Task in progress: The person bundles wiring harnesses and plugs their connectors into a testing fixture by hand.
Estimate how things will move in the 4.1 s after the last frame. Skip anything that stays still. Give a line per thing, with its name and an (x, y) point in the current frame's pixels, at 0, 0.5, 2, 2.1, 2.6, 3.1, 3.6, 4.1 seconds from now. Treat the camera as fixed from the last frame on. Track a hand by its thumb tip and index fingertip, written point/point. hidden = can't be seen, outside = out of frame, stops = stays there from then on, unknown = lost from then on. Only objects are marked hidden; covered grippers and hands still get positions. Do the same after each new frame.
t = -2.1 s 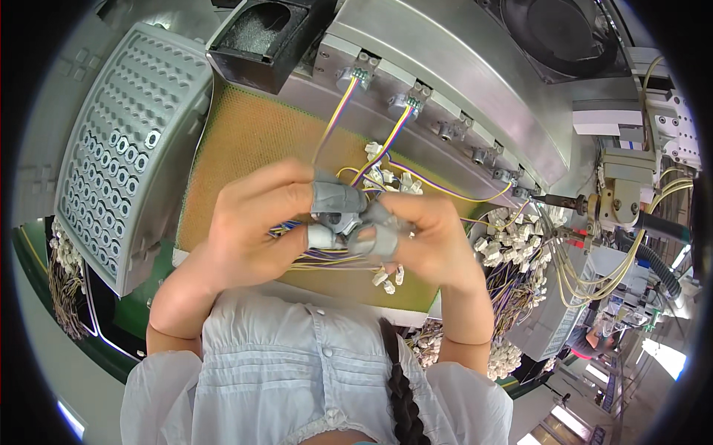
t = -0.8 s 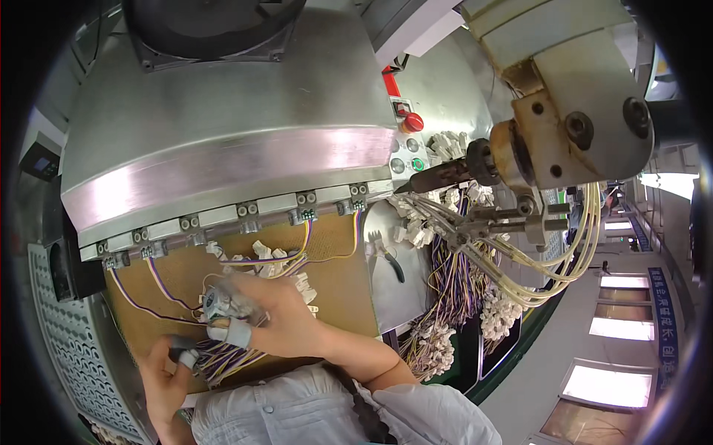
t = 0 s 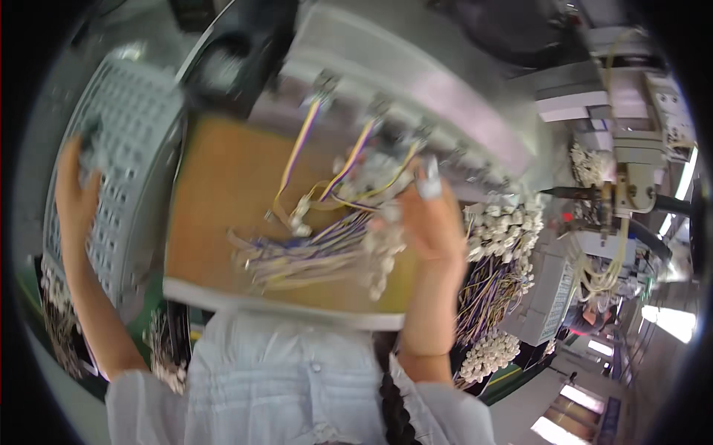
wire harness with metal encoder: hidden hidden (325, 268) (330, 267) (330, 265) (371, 239) (452, 177) hidden
left hand: (82, 174)/(71, 144) (61, 171)/(54, 154) (319, 277)/(324, 245) (324, 279)/(325, 242) (307, 269)/(324, 250) (288, 221)/(293, 192) (271, 247)/(273, 238) (287, 268)/(287, 248)
right hand: (420, 174)/(390, 159) (281, 283)/(281, 265) (351, 277)/(348, 269) (350, 285)/(351, 278) (352, 277)/(349, 276) (377, 247)/(363, 228) (458, 187)/(440, 174) (356, 270)/(354, 247)

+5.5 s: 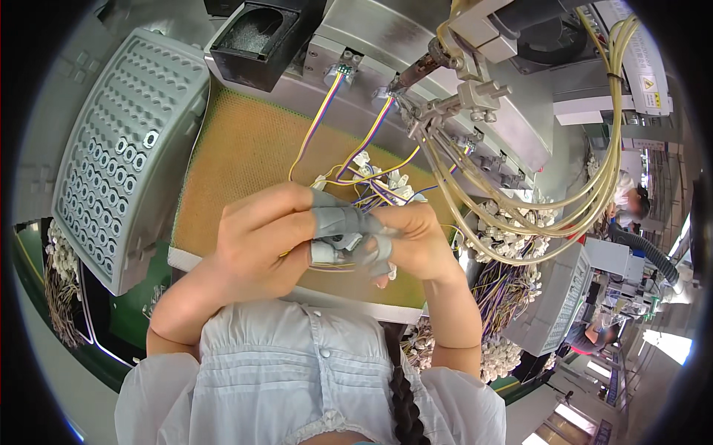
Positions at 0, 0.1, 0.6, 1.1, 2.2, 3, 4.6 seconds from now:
wire harness with metal encoder: (340, 76) (340, 76) (340, 76) (340, 76) (340, 76) (340, 76) (292, 87)
wire harness with metal encoder: (389, 98) (389, 98) (389, 98) (389, 98) (389, 98) (389, 98) (346, 118)
wire harness with metal encoder: (349, 240) (350, 240) (419, 222) (484, 173) hidden (488, 166) (488, 166)
wire harness with metal encoder: hidden hidden hidden hidden (297, 206) (340, 217) (478, 226)
left hand: (307, 234)/(328, 218) (308, 229)/(331, 212) (262, 188)/(274, 180) (277, 235)/(286, 219) (264, 212)/(272, 172) (305, 221)/(323, 201) (280, 127)/(291, 116)
right hand: (355, 248)/(350, 244) (358, 244)/(350, 237) (430, 234)/(413, 213) (501, 175)/(470, 167) (325, 223)/(331, 218) (343, 231)/(339, 228) (499, 210)/(495, 203)

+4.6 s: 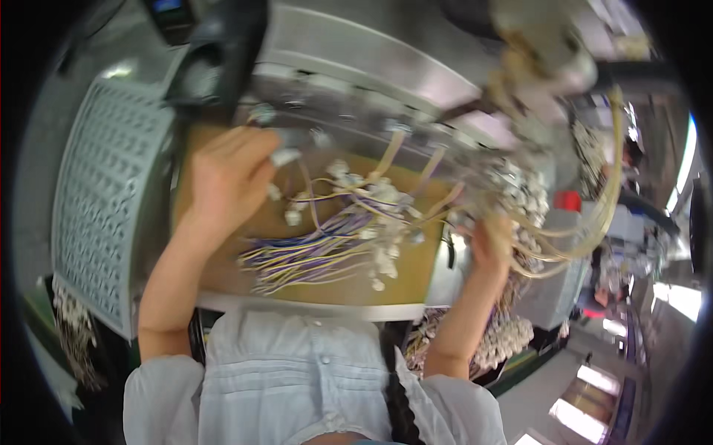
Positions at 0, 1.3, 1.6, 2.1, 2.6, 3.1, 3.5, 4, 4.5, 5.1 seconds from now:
wire harness with metal encoder: (262, 116) (229, 154) stops
wire harness with metal encoder: (320, 138) (245, 170) stops
wire harness with metal encoder: hidden (263, 231) (264, 239) (291, 202) (324, 154) (304, 102) stops
wire harness with metal encoder: hidden hidden hidden hidden hidden hidden hidden hidden (294, 214) (295, 232)
left hand: (258, 159)/(265, 148) (255, 245)/(256, 211) (251, 244)/(258, 221) (228, 221)/(237, 197) (240, 233)/(252, 214) (274, 232)/(270, 214) (150, 208)/(144, 179) (113, 213)/(102, 186) (289, 243)/(284, 193) (265, 235)/(279, 212)
right hand: (484, 199)/(479, 192) (287, 248)/(295, 240) (287, 250)/(298, 245) (298, 226)/(293, 214) (338, 149)/(310, 158) (315, 156)/(310, 128) (309, 246)/(303, 220) (315, 230)/(315, 219) (312, 230)/(319, 226) (307, 239)/(309, 231)

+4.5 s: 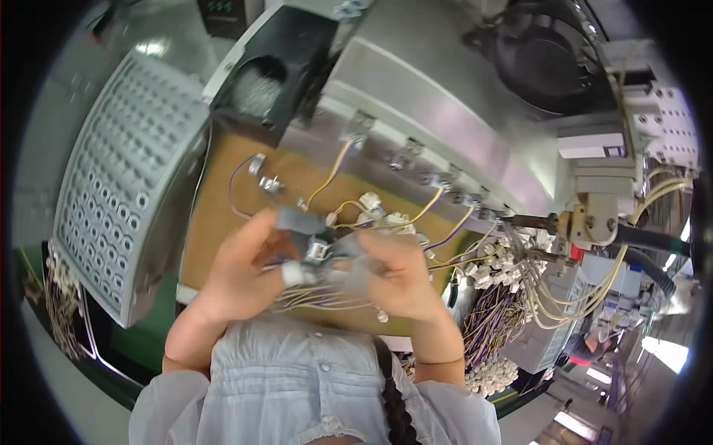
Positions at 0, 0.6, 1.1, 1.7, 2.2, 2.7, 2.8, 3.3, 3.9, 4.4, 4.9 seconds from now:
wire harness with metal encoder: (319, 250) (317, 269) (366, 238) (387, 217) (397, 161) stops
wire harness with metal encoder: hidden hidden hidden hidden hidden hidden hidden hidden (346, 255) (377, 253) (426, 230)
left hand: (305, 272)/(308, 223) (284, 262)/(303, 245) (301, 304)/(315, 297) (283, 238)/(291, 220) (273, 237)/(280, 218) (119, 211)/(117, 181) (112, 217)/(113, 192) (132, 229)/(113, 187) (313, 260)/(340, 233) (331, 249)/(357, 229) (307, 303)/(303, 298)
right hand: (332, 267)/(339, 261) (325, 273)/(328, 264) (368, 258)/(351, 238) (407, 218)/(371, 211) (391, 195)/(374, 181) (352, 258)/(351, 252) (352, 258)/(354, 252) (341, 262)/(342, 254) (359, 269)/(360, 260) (365, 256)/(349, 240) (398, 238)/(389, 230)

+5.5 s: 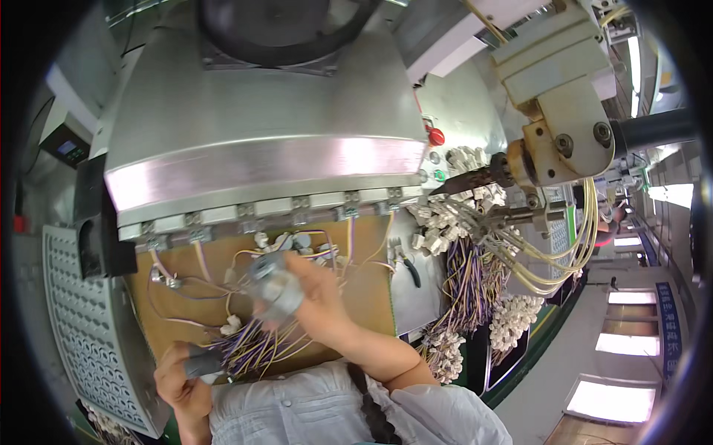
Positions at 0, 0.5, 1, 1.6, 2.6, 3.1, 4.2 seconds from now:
wire harness with metal encoder: (267, 269) (248, 240) (254, 226) stops
wire harness with metal encoder: hidden hidden hidden hidden (257, 343) (321, 232) (310, 214)
left hand: (206, 365)/(205, 358) (213, 365)/(204, 364) (124, 330)/(111, 316) (151, 352)/(127, 327) (245, 345)/(237, 327) (215, 351)/(208, 336) (73, 356)/(65, 345)
right hand: (269, 280)/(259, 271) (269, 219)/(249, 229) (257, 334)/(242, 328) (251, 333)/(252, 327) (269, 355)/(253, 340) (349, 229)/(323, 224) (306, 362)/(297, 354)

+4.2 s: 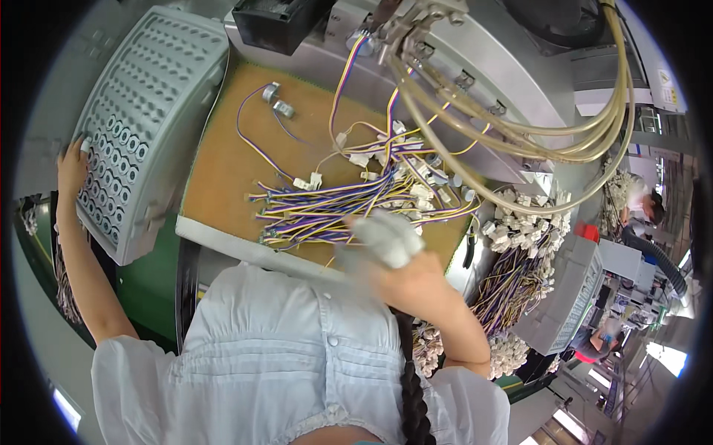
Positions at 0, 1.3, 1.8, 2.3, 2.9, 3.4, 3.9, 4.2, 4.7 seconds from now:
wire harness with metal encoder: hidden (363, 201) (398, 193) (496, 158) hidden hidden hidden hidden hidden
left hand: (82, 150)/(81, 137) (337, 204)/(362, 181) (363, 201)/(372, 177) (292, 192)/(309, 180) (219, 185)/(236, 166) (78, 156)/(73, 136) (85, 171)/(85, 154) (87, 163)/(76, 144) (299, 171)/(303, 127)
right hand: (365, 262)/(364, 248) (381, 222)/(385, 225) (408, 215)/(390, 203) (515, 164)/(486, 155) (308, 203)/(310, 153) (298, 197)/(303, 176) (333, 165)/(323, 144) (321, 178)/(318, 164) (321, 171)/(330, 164)

